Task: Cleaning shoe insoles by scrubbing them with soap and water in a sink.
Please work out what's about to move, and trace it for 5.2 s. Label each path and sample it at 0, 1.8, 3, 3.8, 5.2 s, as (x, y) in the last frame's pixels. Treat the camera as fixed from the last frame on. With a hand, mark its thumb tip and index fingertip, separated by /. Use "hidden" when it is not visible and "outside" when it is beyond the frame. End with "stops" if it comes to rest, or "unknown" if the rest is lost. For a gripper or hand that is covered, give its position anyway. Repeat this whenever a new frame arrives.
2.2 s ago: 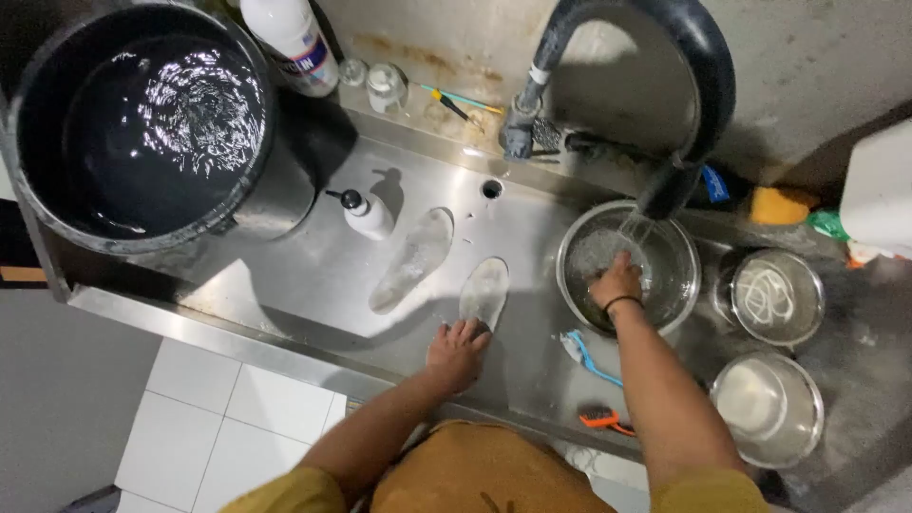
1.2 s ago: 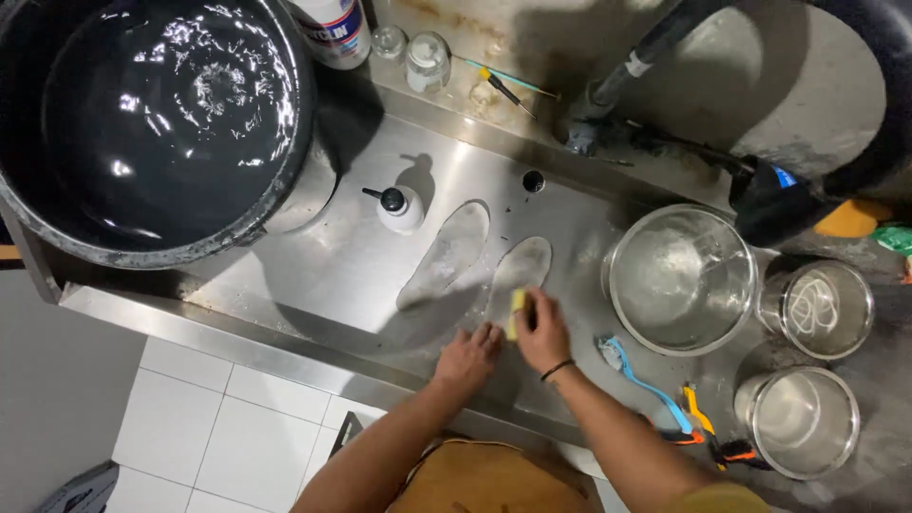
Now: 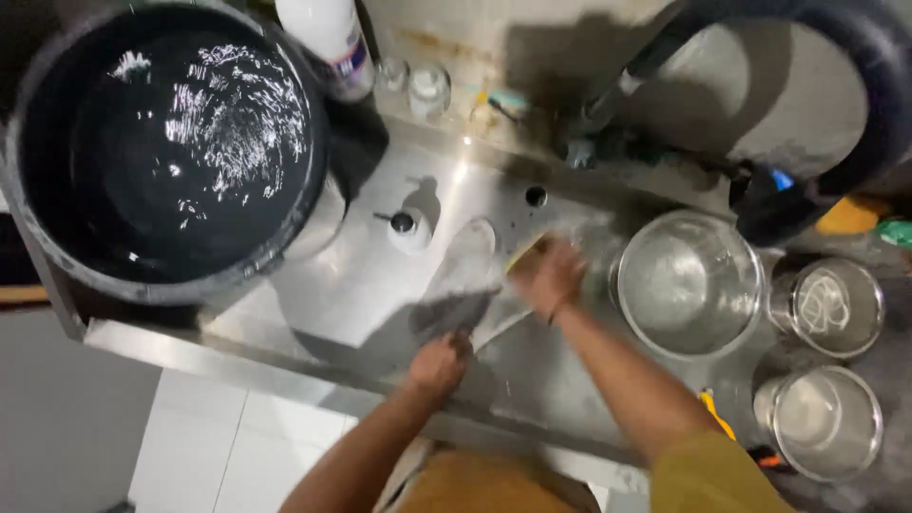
yellow-bristled scrub brush: (526, 258) (524, 272) (497, 302) (503, 271) (534, 274)
white shoe insole: (504, 306) (500, 312) stops
left hand: (462, 343)/(459, 343) (452, 366)/(457, 352) (455, 366)/(459, 357) (455, 390)/(461, 362) (453, 376)/(463, 365)
right hand: (513, 276)/(547, 241) (504, 298)/(518, 274) (498, 312)/(510, 289) (491, 298)/(497, 274) (510, 306)/(525, 277)

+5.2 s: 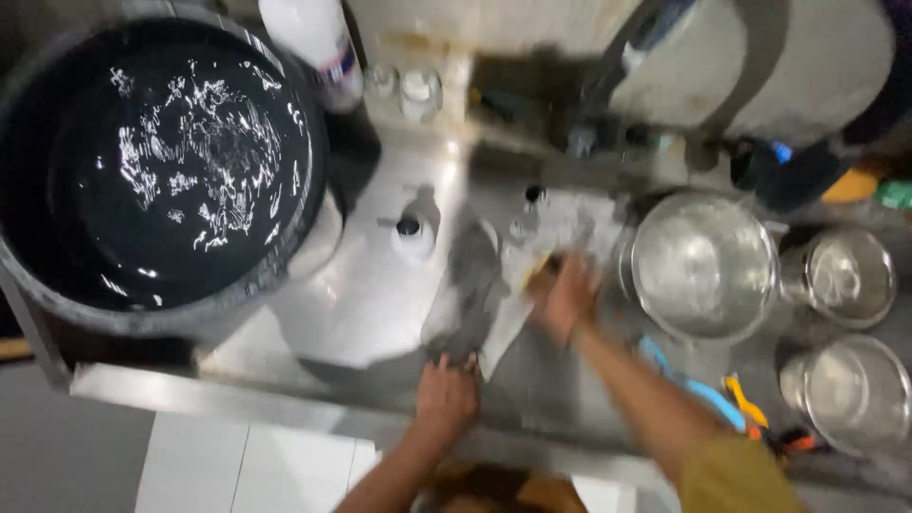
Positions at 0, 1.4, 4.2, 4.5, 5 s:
yellow-bristled scrub brush: (540, 271) (534, 250) (541, 260) (550, 259) (518, 301)
right hand: (519, 305)/(531, 275) (522, 278)/(520, 265) (554, 272)/(536, 270) (526, 287)/(544, 266) (514, 309)/(508, 299)

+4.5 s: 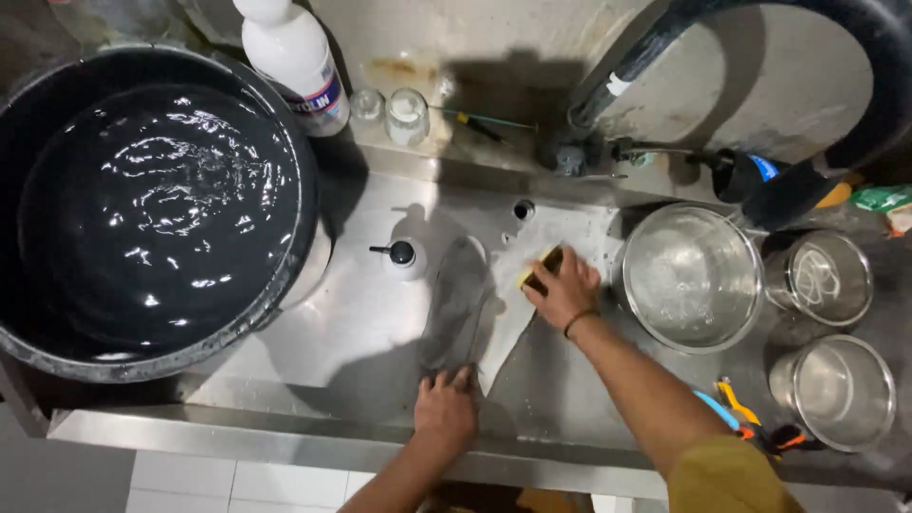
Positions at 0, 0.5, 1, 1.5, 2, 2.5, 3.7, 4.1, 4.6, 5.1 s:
yellow-bristled scrub brush: (540, 268) (511, 313) (480, 344) (505, 278) (543, 260) (549, 340) (510, 275) (488, 340) (515, 264) (506, 277)
white shoe insole: (509, 325) (497, 336) (499, 315) (495, 334) (506, 322) (508, 351) (491, 325) (503, 309) (493, 329) (495, 323)
left hand: (470, 401)/(468, 381) (464, 405)/(462, 393) (460, 400)/(456, 392) (464, 401)/(462, 398) (470, 386)/(465, 387) (452, 358)/(453, 348) (467, 426)/(476, 372) (476, 421)/(477, 372) (464, 438)/(473, 369) (460, 424)/(475, 375)
right hand: (518, 297)/(534, 275) (507, 321)/(501, 311) (500, 312)/(492, 325) (496, 314)/(499, 288) (522, 286)/(525, 268) (531, 369)/(534, 333) (497, 317)/(502, 286) (482, 329)/(492, 318) (502, 288)/(508, 274) (499, 304)/(501, 288)

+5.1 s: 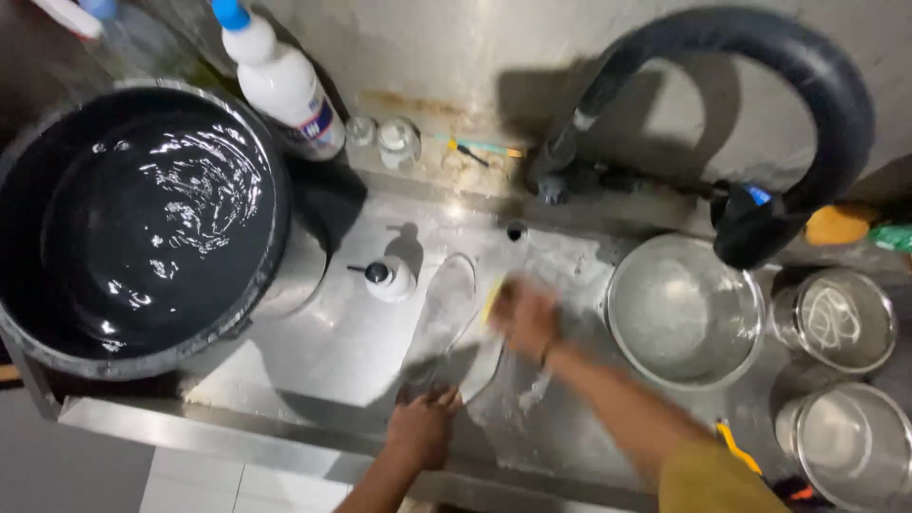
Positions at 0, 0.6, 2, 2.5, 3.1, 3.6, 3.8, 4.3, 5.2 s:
yellow-bristled scrub brush: (497, 304) (480, 327) (469, 345) (512, 265) (525, 269) (545, 365) (683, 300) (412, 334) (425, 331)
left hand: (439, 449)/(461, 400) (443, 436)/(461, 397) (449, 434)/(461, 403) (451, 434)/(462, 395) (449, 437)/(463, 397) (443, 419)/(451, 391) (421, 388)/(424, 364) (424, 420)/(421, 379) (410, 420)/(422, 376)
right hand: (489, 330)/(492, 314) (476, 333)/(490, 323) (485, 335)/(497, 316) (497, 300)/(514, 277) (508, 310)/(516, 294) (540, 375)/(546, 352) (659, 305)/(678, 289) (427, 351)/(427, 325) (453, 337)/(463, 342)

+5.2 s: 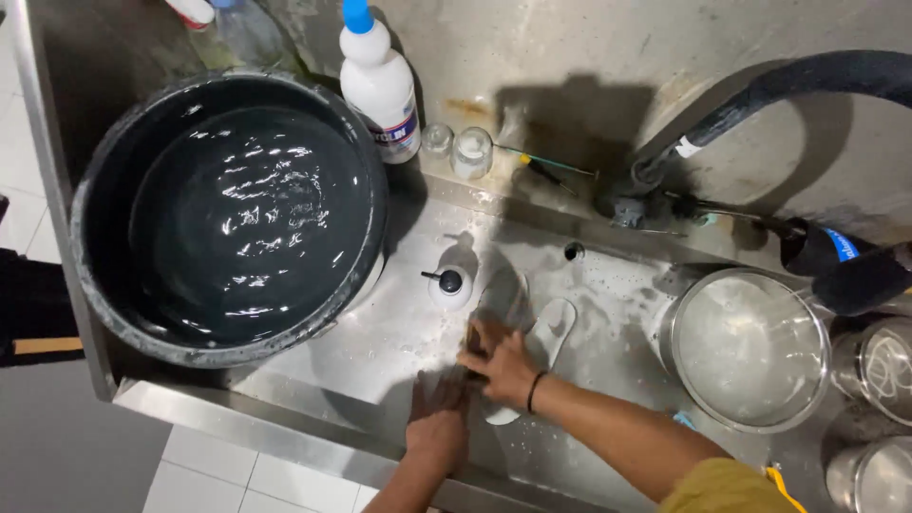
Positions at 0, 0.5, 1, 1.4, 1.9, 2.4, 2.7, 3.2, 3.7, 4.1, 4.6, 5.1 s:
yellow-bristled scrub brush: (475, 342) (508, 259) (496, 292) (529, 250) (582, 319) (618, 406) stops
left hand: (457, 432)/(469, 388) (459, 432)/(468, 389) (460, 434)/(468, 392) (460, 432)/(469, 390) (463, 399)/(473, 370) (474, 334)/(477, 331) stops
right hand: (497, 349)/(506, 355) (491, 299)/(505, 265) (491, 307)/(490, 303) (516, 288)/(518, 266) (560, 340)/(570, 307) (553, 346)/(536, 332) (489, 314)/(486, 318) (500, 292)/(496, 287) (510, 276)/(507, 273) (496, 328)/(495, 314) (506, 296)/(503, 294) (500, 317)/(498, 313)

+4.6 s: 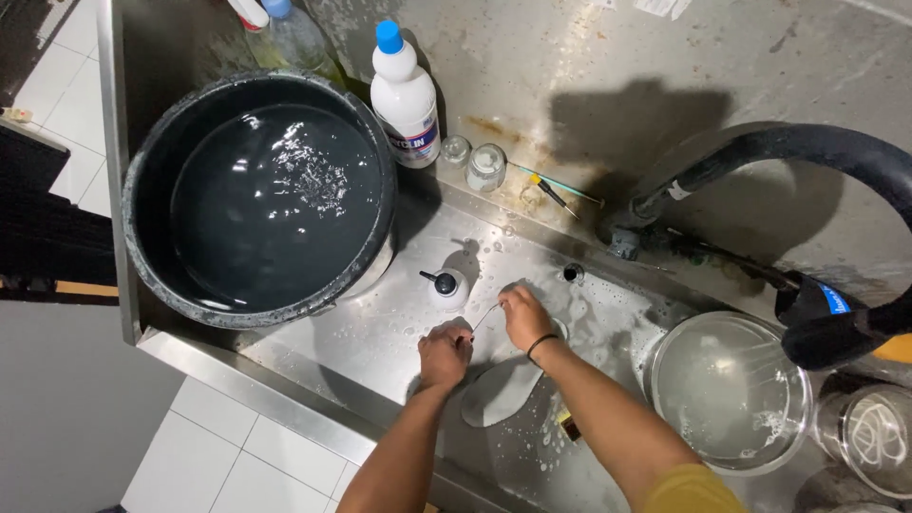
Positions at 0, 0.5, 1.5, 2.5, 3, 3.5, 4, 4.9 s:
yellow-bristled scrub brush: (569, 423) (569, 423) (569, 423) (712, 426) (540, 407) (570, 351) (745, 397) (524, 315)
white shoe insole: (510, 382) (510, 382) (510, 382) (539, 388) (521, 392) (520, 390) (558, 394) (557, 398)
left hand: (470, 336)/(467, 340) (471, 341)/(470, 338) (488, 343)/(493, 332) (518, 466)/(524, 417) (481, 458)/(494, 419) (483, 463)/(495, 416) (515, 462)/(533, 418) (425, 417)/(464, 379)
right hand: (502, 306)/(501, 304) (494, 325)/(493, 321) (573, 297)/(575, 289) (682, 397)/(697, 374) (536, 411)/(544, 383) (541, 353)/(549, 337) (701, 377)/(722, 358) (503, 336)/(520, 306)

